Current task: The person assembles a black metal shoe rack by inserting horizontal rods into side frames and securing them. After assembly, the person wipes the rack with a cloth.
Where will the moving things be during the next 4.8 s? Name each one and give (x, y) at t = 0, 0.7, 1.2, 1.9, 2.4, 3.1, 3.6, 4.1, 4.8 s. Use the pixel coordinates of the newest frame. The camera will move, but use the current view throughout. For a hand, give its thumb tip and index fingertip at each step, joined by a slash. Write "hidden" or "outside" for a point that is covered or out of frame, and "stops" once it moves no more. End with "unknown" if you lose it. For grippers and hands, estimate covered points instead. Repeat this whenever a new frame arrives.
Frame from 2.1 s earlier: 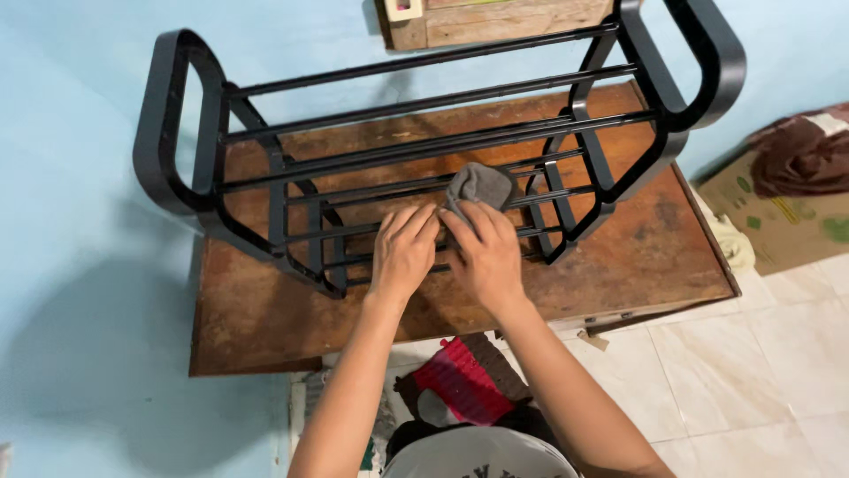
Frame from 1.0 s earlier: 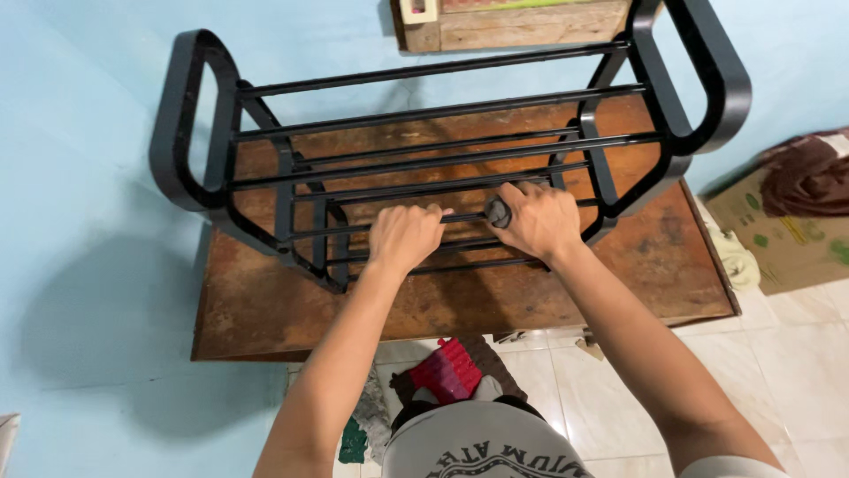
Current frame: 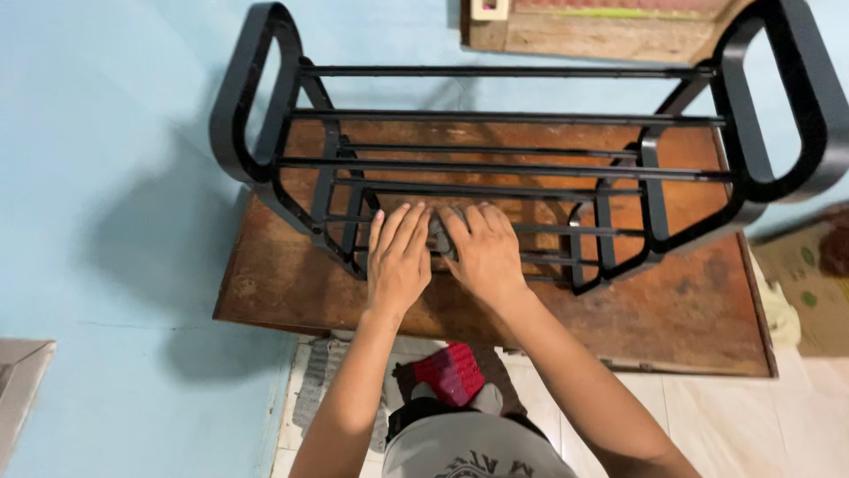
gray cloth: (442, 231) (406, 225) (370, 219) (401, 223) (360, 228) (384, 211) (384, 219) (365, 218) (399, 218)
left hand: (423, 240)/(431, 207) (344, 225)/(355, 203) (342, 220)/(345, 208) (319, 249)/(329, 233) (309, 222)/(296, 202) (306, 227)/(300, 207) (311, 229)/(301, 203) (310, 228)/(299, 202) (300, 222)/(299, 209)
right hand: (450, 251)/(449, 206) (411, 248)/(402, 206) (373, 233)/(377, 209) (407, 244)/(397, 198) (360, 249)/(357, 207) (377, 226)/(392, 193) (389, 233)/(390, 200) (377, 246)/(370, 196) (412, 244)/(399, 201)

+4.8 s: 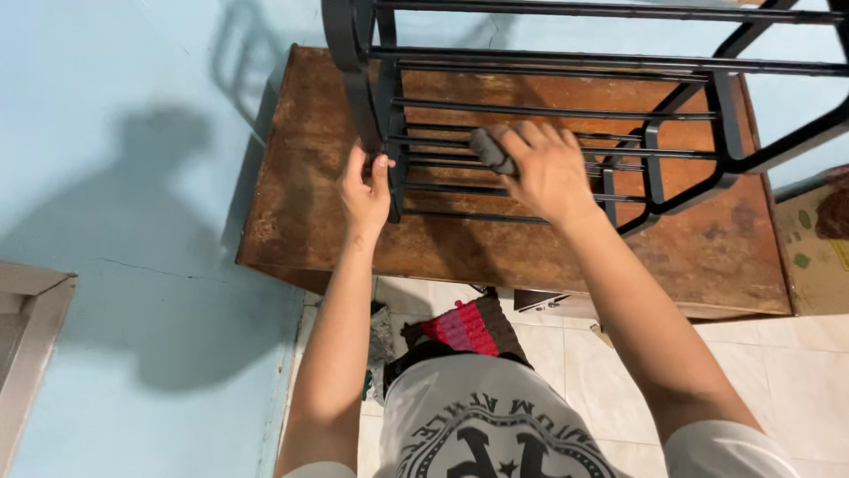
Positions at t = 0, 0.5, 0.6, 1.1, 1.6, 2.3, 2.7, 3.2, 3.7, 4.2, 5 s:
gray cloth: (492, 149) (456, 149) (415, 145) (493, 161) (443, 157) (503, 149) (670, 156) (647, 150) (611, 155) (669, 160) (659, 148)
left hand: (381, 154)/(379, 141) (378, 155)/(370, 137) (382, 160)/(376, 143) (381, 169)/(375, 145) (379, 164)/(374, 141) (487, 185)/(499, 155) (520, 169)/(525, 147) (567, 159)/(567, 148) (597, 172)/(620, 144) (619, 170)/(635, 149) (598, 166)/(602, 163)
right hand: (502, 177)/(497, 129) (461, 175)/(469, 136) (428, 172)/(429, 131) (490, 176)/(500, 145) (445, 185)/(451, 138) (498, 183)/(515, 134) (670, 177)/(699, 140) (652, 182)/(669, 135) (609, 195)/(634, 147) (685, 190)/(689, 152) (632, 201)/(654, 151)

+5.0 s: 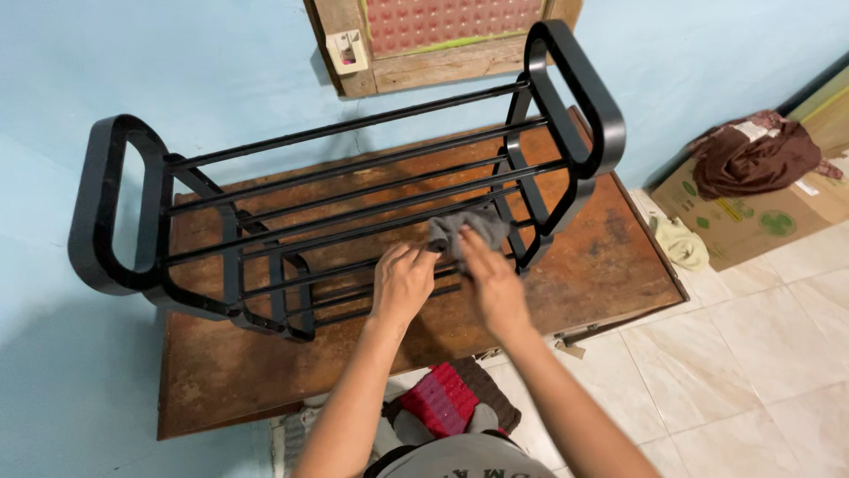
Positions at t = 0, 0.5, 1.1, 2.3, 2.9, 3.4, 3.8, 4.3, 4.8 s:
gray cloth: (468, 231) (464, 235) (486, 237) (442, 244) (403, 253) (426, 254) (365, 270) (260, 302) (299, 300)
left hand: (431, 256)/(433, 253) (433, 258)/(436, 246) (438, 258)/(440, 245) (395, 289)/(397, 263) (391, 288)/(391, 264) (393, 291)/(394, 263) (342, 329)/(347, 312) (248, 322)/(225, 310) (247, 324)/(228, 313)
right hand: (468, 278)/(462, 236) (466, 285)/(457, 243) (489, 280)/(485, 245) (463, 284)/(448, 243) (426, 285)/(406, 249) (444, 274)/(442, 238) (395, 292)/(387, 253) (288, 332)/(244, 299) (324, 312)/(319, 282)

